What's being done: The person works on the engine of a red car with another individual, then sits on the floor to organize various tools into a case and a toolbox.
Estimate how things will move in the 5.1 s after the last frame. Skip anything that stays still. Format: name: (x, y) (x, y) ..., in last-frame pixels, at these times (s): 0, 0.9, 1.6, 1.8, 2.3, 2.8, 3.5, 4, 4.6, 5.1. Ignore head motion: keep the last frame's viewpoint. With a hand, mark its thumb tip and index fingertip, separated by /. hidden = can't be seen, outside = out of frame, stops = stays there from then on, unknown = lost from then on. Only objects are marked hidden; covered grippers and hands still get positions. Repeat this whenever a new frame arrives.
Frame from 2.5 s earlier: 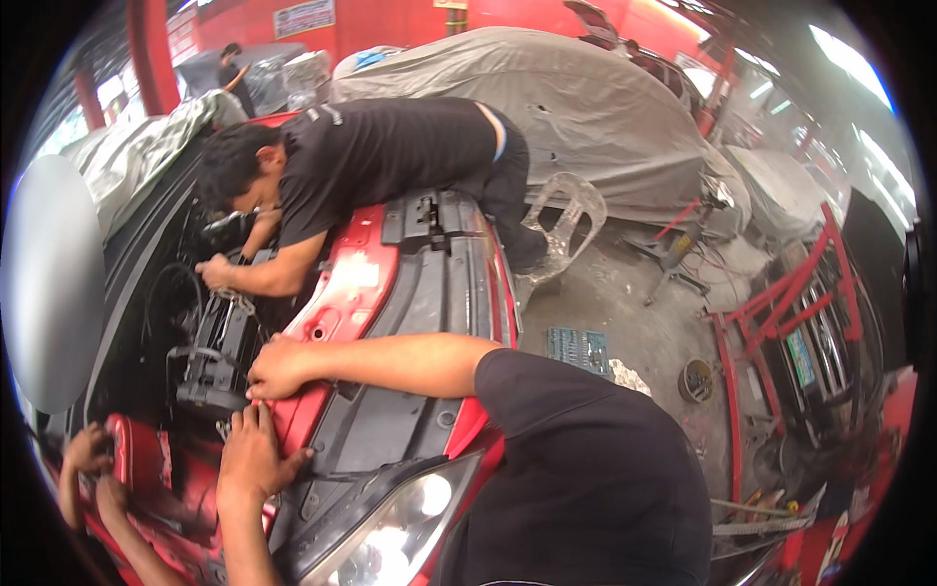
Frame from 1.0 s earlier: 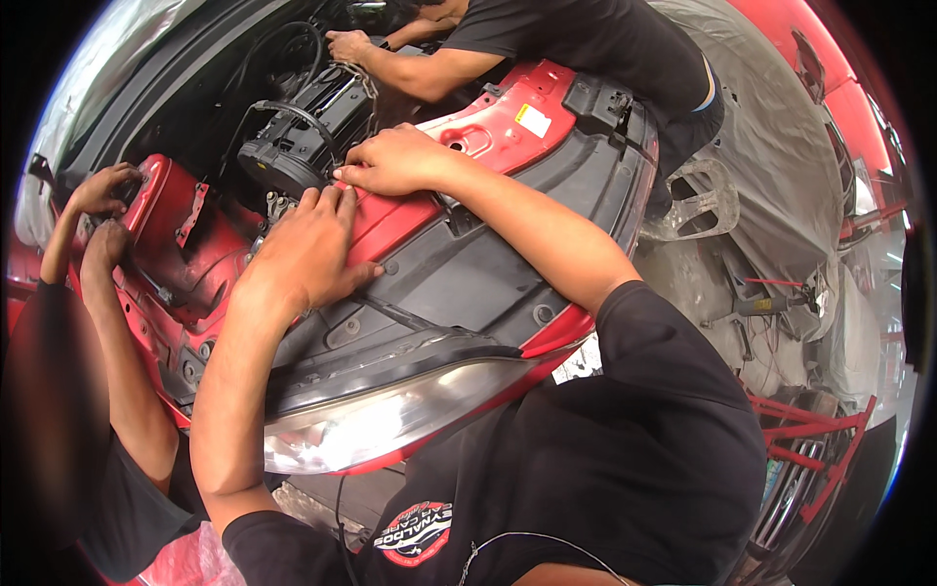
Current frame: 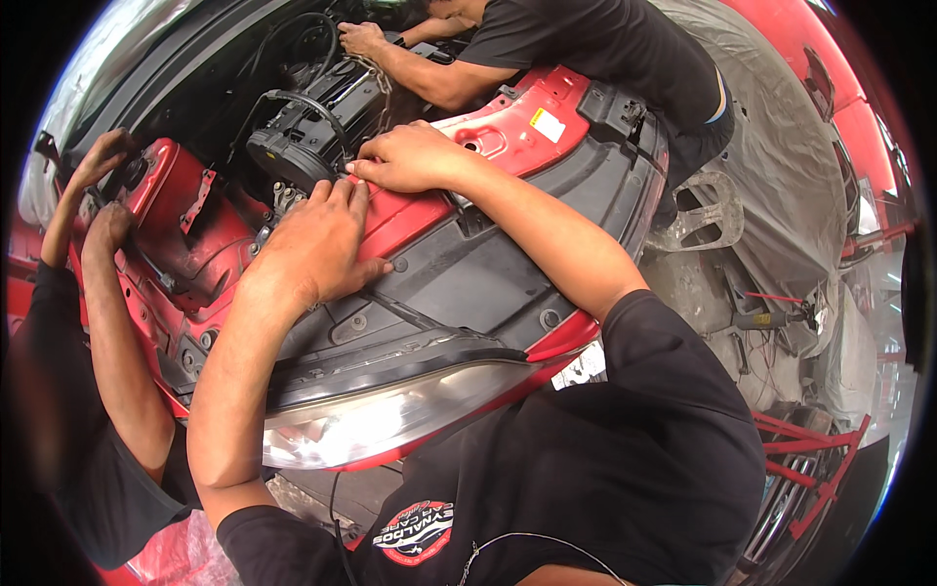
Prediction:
long chrome ratchet: hidden hidden hidden hidden hidden (466, 254) (466, 254) (457, 245) (507, 283) (550, 319)
left hand: (376, 266)/(357, 181) (380, 264)/(359, 180) (364, 264)/(356, 178) (354, 237)/(349, 170) (501, 254)/(479, 216) (522, 400)/(518, 391) (439, 337)/(428, 327) (438, 241)/(422, 224) (461, 262)/(456, 258) (568, 307)/(557, 310)
right hand: (354, 171)/(371, 164) (357, 171)/(373, 165) (344, 176)/(354, 163) (385, 197)/(378, 153) (598, 404)/(601, 402) (530, 414)/(528, 412) (540, 387)/(537, 383) (543, 358)/(543, 355) (530, 389)/(531, 384) (534, 343)/(549, 340)

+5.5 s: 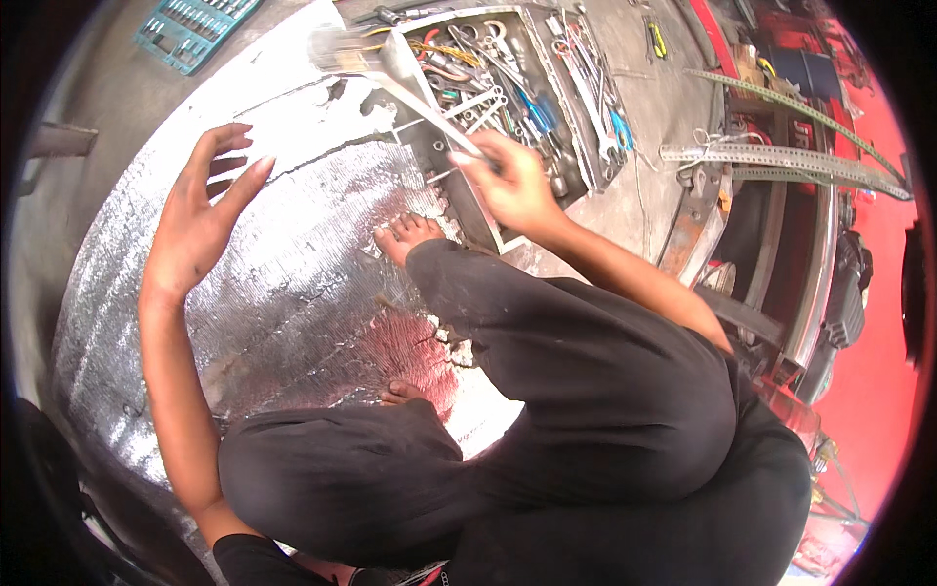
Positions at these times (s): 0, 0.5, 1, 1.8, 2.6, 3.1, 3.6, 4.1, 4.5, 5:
long chrome ratchet: (417, 107) (532, 116) (512, 105) stops
bunch of steel wrenches: (205, 439) (205, 439) (205, 439) (206, 427) (210, 425) (201, 385) (286, 199) (575, 110) hidden hidden
chain wrench with yellow handle: (211, 488) (211, 488) (211, 488) (211, 488) (211, 488) (211, 488) (211, 488) (211, 488) (223, 463) (232, 452)
left hand: (262, 151)/(249, 136) (202, 378)/(194, 373) (233, 448)/(227, 457) (201, 415)/(196, 451) (215, 415)/(205, 435) (192, 383)/(185, 357) (252, 157)/(275, 120) (238, 216)/(227, 206) (231, 437)/(222, 463) (222, 432)/(234, 449)
right hand: (457, 160)/(457, 151) (531, 132)/(533, 130) (542, 110)/(545, 94) (462, 113)/(455, 104) (437, 137)/(433, 130) (334, 226)/(325, 224) (262, 201)/(263, 209) (557, 113)/(553, 98) (547, 79)/(547, 59) (411, 146)/(395, 125)

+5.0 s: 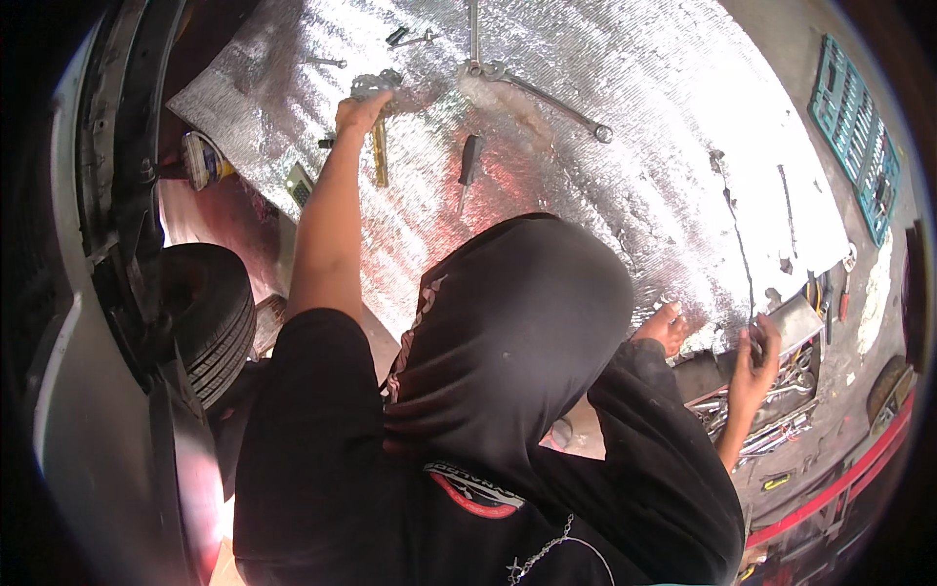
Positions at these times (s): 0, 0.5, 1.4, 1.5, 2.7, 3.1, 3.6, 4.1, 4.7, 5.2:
chain wrench with yellow handle: (378, 120) (709, 287) (725, 429) (725, 430) (715, 449) (722, 438) stops
pair of large combination wrenches: (509, 79) (509, 79) (509, 79) (509, 79) (479, 73) (539, 81) (588, 106) (762, 299) hidden hidden
small steel wrench: (325, 62) (325, 62) (361, 67) (358, 69) hidden hidden hidden hidden hidden hidden
left hand: (389, 99)/(366, 112) (714, 294)/(726, 252) (345, 56)/(346, 74) (338, 60)/(339, 77) (464, 33)/(442, 38) (525, 83)/(518, 68) (596, 116)/(571, 119) (705, 188)/(696, 160) (396, 59)/(391, 61) (439, 64)/(406, 62)
right hand: (746, 334)/(760, 318) (788, 293)/(737, 224) (754, 405)/(773, 395) (755, 396)/(773, 384) (721, 416)/(742, 416) (707, 420)/(728, 424) (685, 343)/(691, 332) (756, 300)/(749, 287) (742, 417)/(747, 409) (758, 407)/(770, 396)

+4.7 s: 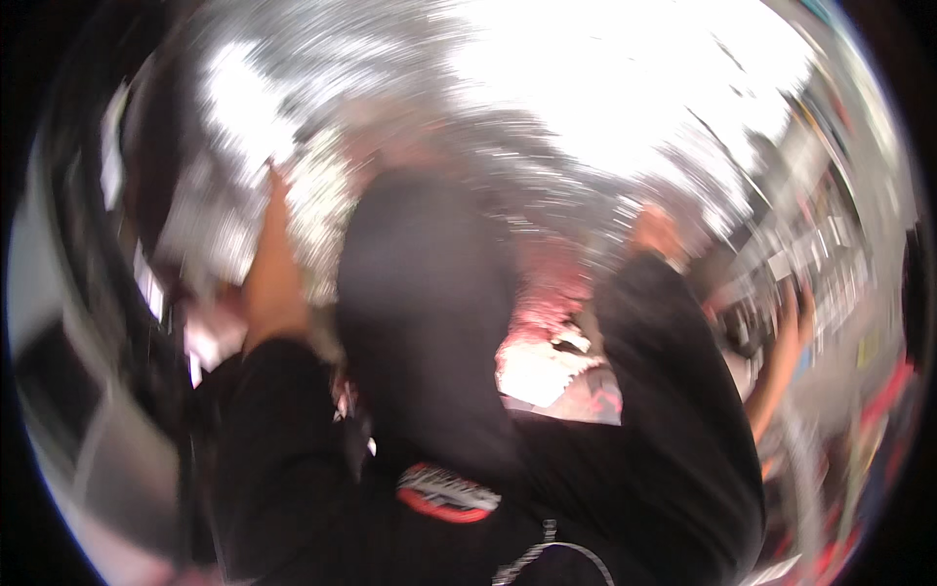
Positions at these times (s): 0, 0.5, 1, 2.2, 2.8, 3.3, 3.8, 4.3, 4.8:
black screwdriver bunched with sockets: (382, 193) (382, 193) (382, 193) (382, 193) (382, 193) (375, 201) (393, 185) (392, 146) hidden
long chrome extension bar: (698, 29) (698, 29) (698, 29) (698, 29) (698, 29) (698, 29) (687, 36) (673, 32) outside
left hand: (295, 143)/(297, 144) (324, 126)/(303, 140) (284, 118)/(274, 125) (294, 191)/(294, 203) (373, 185)/(367, 187) (390, 208)/(380, 215) (412, 193)/(401, 200) (398, 157)/(392, 166) unknown
right hand: (787, 288)/(791, 274) (789, 270)/(798, 249) (744, 241)/(747, 221) (688, 194)/(687, 173) (530, 206)/(522, 186) (577, 183)/(574, 162) (711, 69)/(719, 65) (670, 52)/(661, 56) (727, 17)/(723, 0)

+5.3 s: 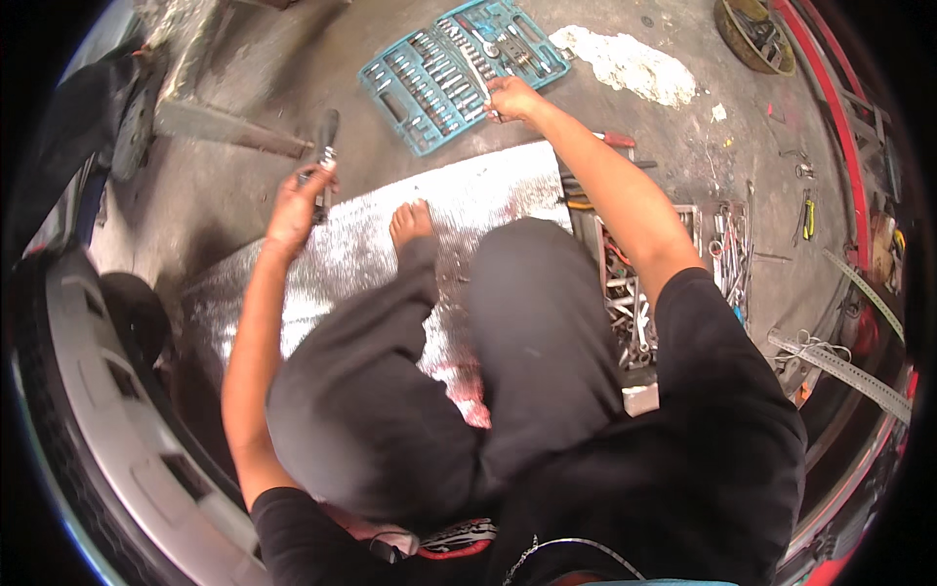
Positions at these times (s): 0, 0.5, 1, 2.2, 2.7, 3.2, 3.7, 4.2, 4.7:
black screwdriver bunched with sockets: (324, 164) (414, 124) (459, 55) (449, 92) (449, 136) (437, 168) (509, 141) (572, 141) (624, 125)
long chrome extension bar: (477, 76) (448, 68) stops
dark metal hex key set: hidden (559, 54) (594, 88) (668, 295) hidden hidden hidden hidden hidden
black sliding T-handle bar: (614, 166) (614, 166) (614, 166) (614, 166) (620, 169) (653, 157) (719, 129) stops
left hand: (333, 167)/(335, 182) (423, 134)/(416, 150) (478, 65)/(455, 65) (451, 103)/(443, 114) (450, 148)/(439, 160) (435, 182)/(422, 192) (511, 162)/(497, 160) (525, 187)/(527, 153) (468, 204)/(466, 200)
right hand: (484, 104)/(485, 90) (515, 56)/(518, 38) (605, 82)/(596, 79) (664, 300)/(674, 291) (609, 184)/(609, 170) (620, 162)/(615, 153) (524, 119)/(496, 135) (574, 117)/(562, 129) (628, 100)/(617, 110)

